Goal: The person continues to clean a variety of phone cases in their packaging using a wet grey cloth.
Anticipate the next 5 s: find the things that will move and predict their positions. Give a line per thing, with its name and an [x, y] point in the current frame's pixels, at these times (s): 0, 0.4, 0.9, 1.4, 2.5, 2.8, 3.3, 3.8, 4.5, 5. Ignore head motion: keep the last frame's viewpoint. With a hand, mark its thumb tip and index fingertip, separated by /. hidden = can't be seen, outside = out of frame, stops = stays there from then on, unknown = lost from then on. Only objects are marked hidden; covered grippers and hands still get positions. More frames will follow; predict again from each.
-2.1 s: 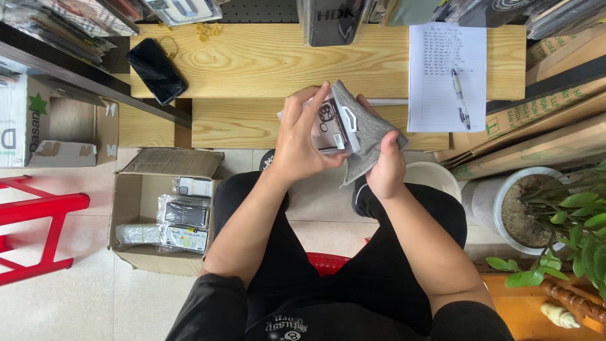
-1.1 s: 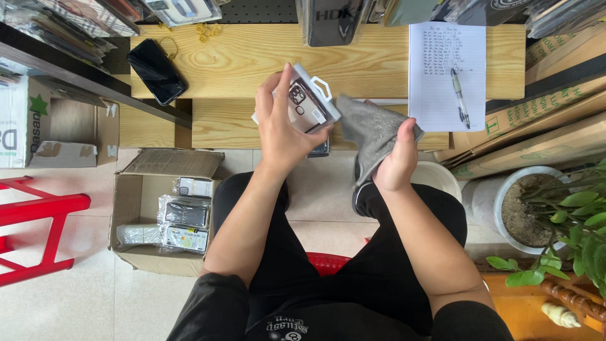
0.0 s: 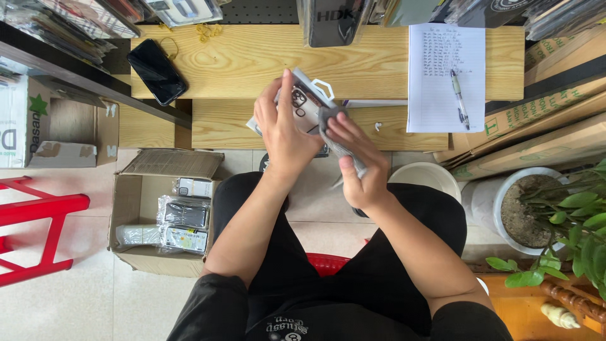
grey cleaning cloth: [339, 140] [370, 138] [369, 130] [378, 121] [370, 127] [361, 139] [350, 115] [346, 113] [340, 138] [362, 108]
clear phone cases in white retail boxes: [295, 108] [323, 118] [326, 125] [341, 145] [324, 127] [302, 113] [302, 133] [300, 131] [285, 111] [309, 133]
left hand: [327, 118]/[287, 76] [348, 149]/[320, 84] [349, 159]/[332, 93] [359, 179]/[353, 110] [350, 160]/[332, 94] [331, 135]/[299, 74] [341, 158]/[337, 100] [346, 151]/[339, 95] [319, 129]/[287, 71] [346, 156]/[352, 98]
right hand: [346, 161]/[327, 134] [401, 134]/[367, 102] [389, 131]/[361, 98] [403, 130]/[371, 93] [392, 136]/[359, 99] [385, 138]/[354, 108] [354, 139]/[344, 104] [334, 139]/[334, 104] [347, 149]/[331, 128] [370, 133]/[357, 90]

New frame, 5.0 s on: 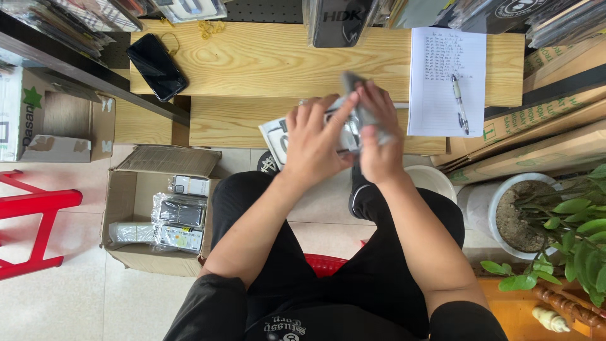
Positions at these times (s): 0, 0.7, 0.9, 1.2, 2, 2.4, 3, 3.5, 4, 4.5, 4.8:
grey cleaning cloth: [365, 109] [349, 112] [350, 113] [338, 124] [384, 115] [371, 128] [358, 138] [357, 131] [351, 137] [379, 117] [369, 130]
clear phone cases in white retail boxes: [311, 133] [301, 136] [302, 136] [291, 118] [333, 134] [324, 123] [292, 107] [302, 112] [297, 113] [323, 126] [314, 121]
left hand: [347, 156]/[355, 99] [351, 152]/[349, 100] [349, 151]/[353, 100] [329, 139]/[306, 73] [356, 166]/[351, 97] [348, 157]/[329, 83] [326, 127]/[291, 68] [332, 134]/[303, 74] [328, 134]/[301, 77] [352, 156]/[337, 92] [344, 147]/[319, 82]
right hand: [373, 134]/[360, 91] [344, 137]/[342, 100] [343, 136]/[344, 101] [345, 151]/[331, 121] [415, 112]/[377, 86] [400, 115]/[360, 93] [384, 133]/[366, 120] [359, 134]/[350, 113] [352, 141]/[341, 123] [410, 106]/[367, 92] [394, 116]/[362, 100]

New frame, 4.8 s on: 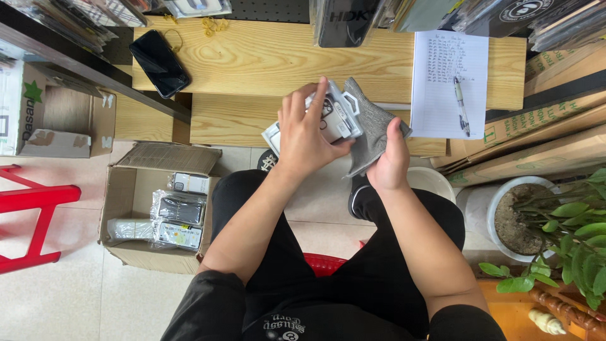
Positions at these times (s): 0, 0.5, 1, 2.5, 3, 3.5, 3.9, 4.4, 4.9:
grey cleaning cloth: [372, 131] [368, 119] [348, 124] [396, 104] [345, 149] [344, 144] [377, 109] [319, 150] [375, 132]
clear phone cases in white retail boxes: [317, 121] [309, 126] [298, 123] [349, 131] [291, 89] [280, 82] [350, 146] [309, 100] [328, 113]
left hand: [347, 147]/[323, 82] [343, 149]/[324, 88] [337, 144]/[316, 81] [325, 112]/[319, 85] [260, 86]/[251, 65] [255, 82]/[288, 56] [356, 150]/[365, 113] [276, 102]/[325, 86] [337, 133]/[320, 87]
right hand: [397, 118]/[366, 101] [386, 139]/[360, 107] [348, 150]/[339, 120] [409, 131]/[410, 107] [351, 157]/[337, 125] [371, 125]/[363, 121] [372, 154]/[374, 95] [304, 206]/[285, 168] [394, 153]/[397, 133]

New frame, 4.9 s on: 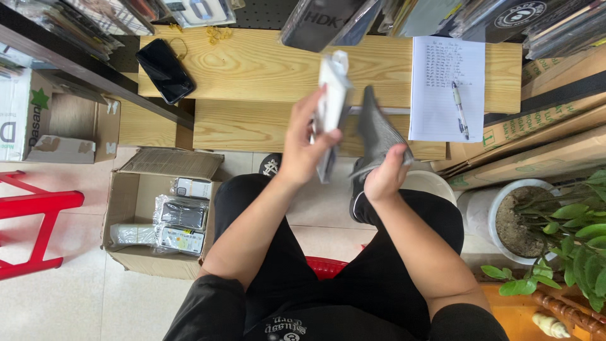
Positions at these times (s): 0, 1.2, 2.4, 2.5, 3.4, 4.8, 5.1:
grey cleaning cloth: [377, 134] [360, 166] [407, 104] [409, 103] [419, 96] [395, 120] [393, 106]
clear phone cases in white retail boxes: [330, 116] [299, 115] [338, 78] [336, 70] stops
dark phone case in clear plastic bag: [323, 133] [323, 133] [323, 133] [323, 133] [321, 132] [359, 116] [347, 109]
left hand: [339, 135]/[323, 90] [272, 88]/[294, 93] [320, 127]/[319, 68] [322, 128]/[319, 69] [332, 156]/[311, 129] [350, 148]/[350, 109] [347, 141]/[350, 117]
right hand: [395, 155]/[398, 135] [403, 138]/[355, 136] [465, 94]/[436, 78] [470, 94]/[436, 80] [474, 89]/[447, 78] [383, 107]/[385, 100] [418, 84]/[417, 96]

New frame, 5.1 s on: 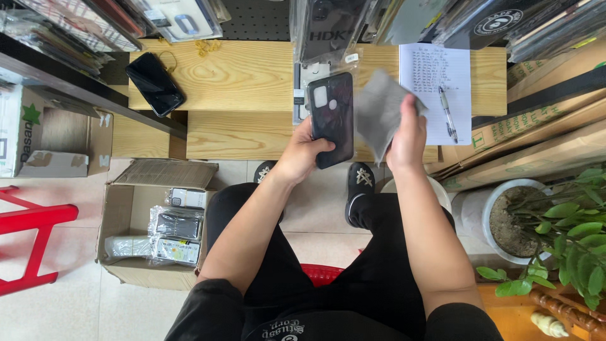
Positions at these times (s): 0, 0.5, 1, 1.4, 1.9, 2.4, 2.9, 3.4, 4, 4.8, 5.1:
grey cleaning cloth: [381, 114] [339, 106] [307, 145] [338, 150] [355, 119] [337, 147] [351, 109] [314, 139] [324, 159] [363, 130] [348, 146]
dark phone case in clear plastic bag: [332, 119] [332, 148] [297, 101] [280, 98] [328, 132] [288, 105] [335, 155] [307, 110] [261, 90] [311, 110] [303, 109]
left hand: [337, 149]/[338, 125] [324, 150]/[344, 137] [283, 102]/[303, 87] [272, 98]/[281, 77] [328, 134]/[334, 118] [278, 107]/[278, 87] [341, 153]/[353, 128] [289, 114]/[297, 92] [230, 93]/[224, 70] [330, 133]/[328, 123] [320, 130]/[318, 121]
right hand: [403, 91]/[404, 102] [325, 151]/[322, 109] [294, 184]/[286, 153] [356, 133]/[356, 132] [353, 133]/[358, 100] [325, 129]/[319, 128] [332, 155]/[328, 109] [296, 186]/[285, 154] [341, 136]/[335, 140] [374, 131]/[369, 105] [358, 149]/[360, 118]

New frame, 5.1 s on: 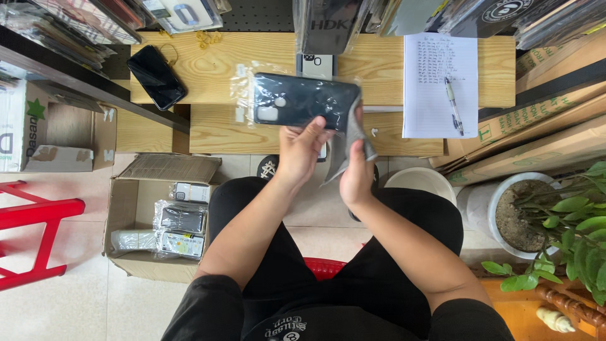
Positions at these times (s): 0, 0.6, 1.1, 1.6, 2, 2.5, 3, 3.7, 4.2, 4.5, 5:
grey cleaning cloth: [350, 140] [362, 115] [361, 120] [360, 117] [357, 116] [353, 116] [308, 158] [296, 180] [329, 141] [359, 132] [358, 133]
dark phone case in clear plastic bag: [305, 102] [320, 113] [309, 103] [334, 133] [331, 157] [325, 157] [300, 107] [290, 118] [323, 153] [327, 144] [334, 144]
left hand: [323, 124]/[320, 114] [333, 132]/[339, 127] [326, 131]/[326, 121] [340, 149]/[339, 107] [335, 140]/[350, 123] [322, 118]/[353, 117] [271, 99]/[313, 95] [272, 96]/[301, 107] [322, 127]/[325, 97] [325, 121]/[322, 92] [332, 130]/[325, 99]
right hand: [360, 142]/[363, 112] [373, 152]/[359, 102] [367, 113]/[360, 108] [362, 144]/[354, 100] [329, 163]/[323, 117] [322, 160]/[322, 117] [295, 205]/[278, 171] [301, 219]/[281, 179] [340, 175]/[325, 129] [392, 134]/[366, 97] [368, 136]/[346, 97]

